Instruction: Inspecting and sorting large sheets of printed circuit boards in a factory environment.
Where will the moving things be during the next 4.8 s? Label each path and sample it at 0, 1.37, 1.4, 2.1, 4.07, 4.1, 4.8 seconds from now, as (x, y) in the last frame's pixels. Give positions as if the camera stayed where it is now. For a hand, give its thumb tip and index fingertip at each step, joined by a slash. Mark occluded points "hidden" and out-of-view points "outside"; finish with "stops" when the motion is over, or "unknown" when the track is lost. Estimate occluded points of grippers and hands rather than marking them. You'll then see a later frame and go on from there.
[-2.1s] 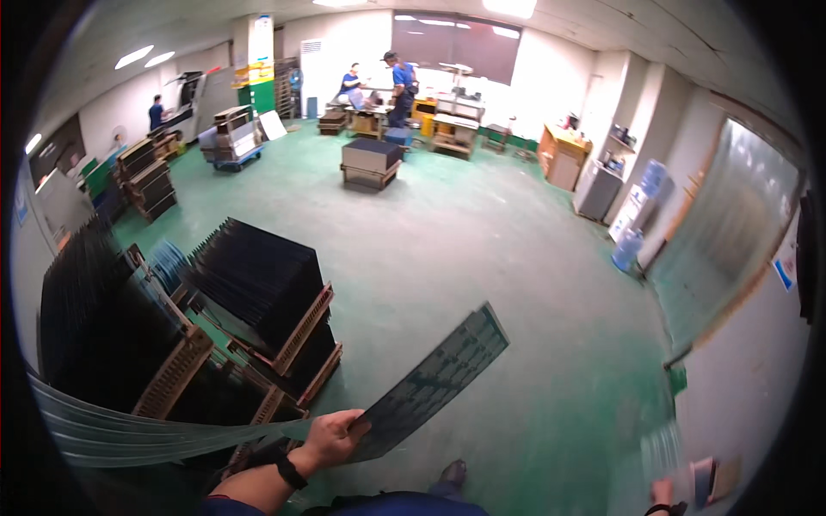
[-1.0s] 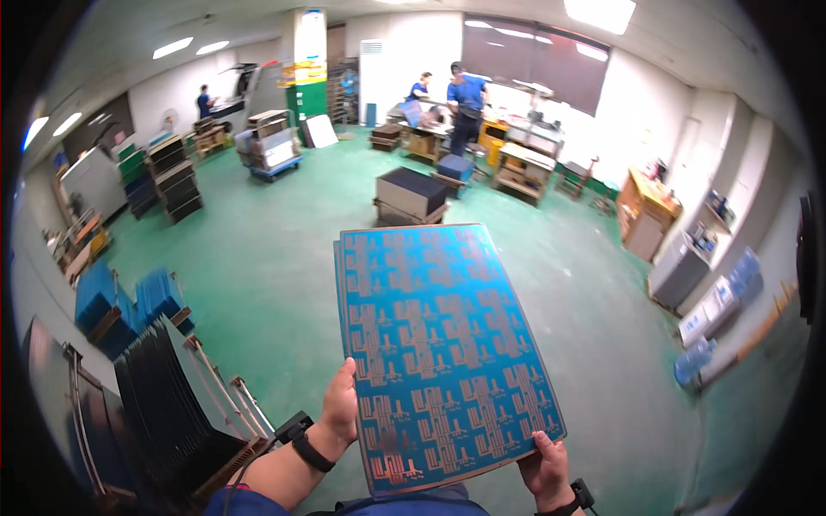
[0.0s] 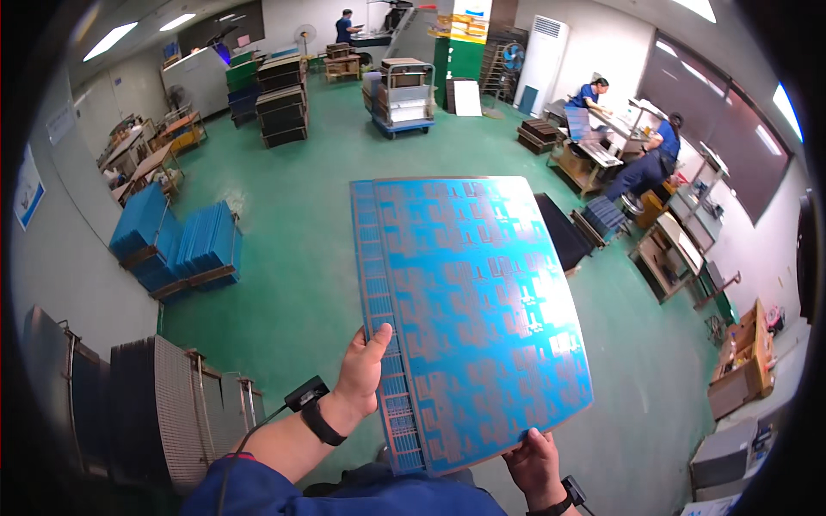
blue circuit board sheet with copper trace pattern: (480, 316) (481, 132) (486, 132) (497, 98) (563, 141) (563, 142) (570, 143)
blue circuit board sheet with striped grid: (383, 316) (416, 123) (415, 123) (451, 88) hidden hidden hidden
left hand: (387, 325)/(397, 317) (400, 123)/(399, 126) (399, 122)/(397, 126) (433, 84)/(433, 86) (518, 109)/(518, 113) (518, 109)/(519, 113) (533, 116)/(532, 118)
right hand: (532, 429)/(526, 410) (535, 149)/(526, 149) (539, 148)/(530, 147) (510, 105)/(509, 111) (565, 141)/(567, 145) (566, 142)/(568, 146) (577, 145)/(576, 148)

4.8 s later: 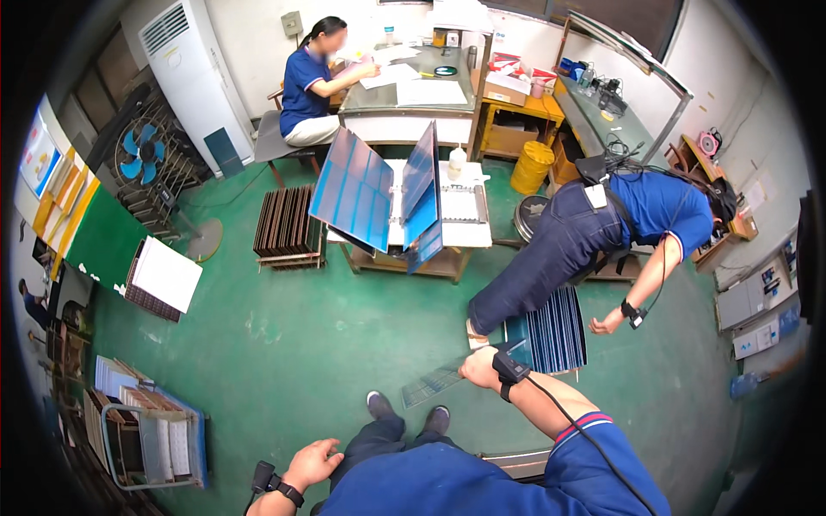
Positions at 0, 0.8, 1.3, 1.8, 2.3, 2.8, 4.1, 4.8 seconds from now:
blue circuit board sheet with copper trace pattern: (445, 377) (437, 346) (460, 346) (438, 348) (473, 317) (491, 293) (478, 284) (482, 292)
large blue and copper circuit board sheet: (421, 191) (421, 191) (421, 191) (421, 191) (421, 191) (421, 191) (422, 180) (403, 183)
small blue circuit board sheet: (417, 174) (417, 174) (417, 174) (417, 174) (417, 174) (417, 174) (433, 159) (393, 156)
left hand: (341, 456)/(336, 443) (333, 401)/(328, 392) (349, 411)/(344, 401) (346, 414)/(339, 405) (369, 388)/(363, 381) (396, 373)/(387, 367) (425, 229)/(407, 230) (382, 214)/(376, 214)
right hand: (469, 374)/(471, 375) (463, 324)/(463, 325) (465, 332)/(467, 333) (455, 333)/(458, 332) (492, 302)/(492, 305) (502, 283)/(503, 285) (482, 289)/(487, 278) (513, 320)/(512, 317)

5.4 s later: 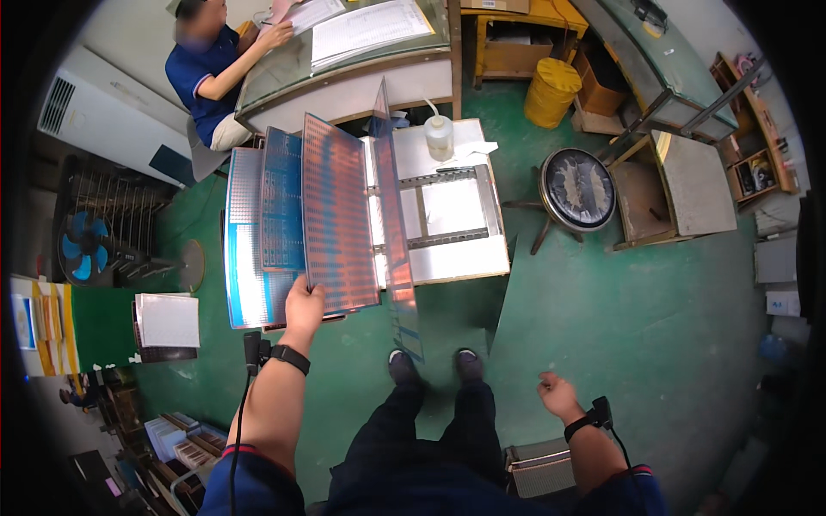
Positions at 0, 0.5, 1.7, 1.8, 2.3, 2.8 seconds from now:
small blue circuit board sheet: (284, 203) (298, 195) (300, 196) (300, 196) (300, 196) hidden
left hand: (320, 285)/(319, 279) (328, 272)/(328, 274) (388, 490)/(384, 480) (400, 497)/(397, 484) outside outside
right hand: (541, 388)/(542, 378) (511, 439)/(515, 427) (506, 418)/(494, 389) (467, 465)/(449, 434) (331, 461)/(322, 447) (315, 459)/(314, 450)

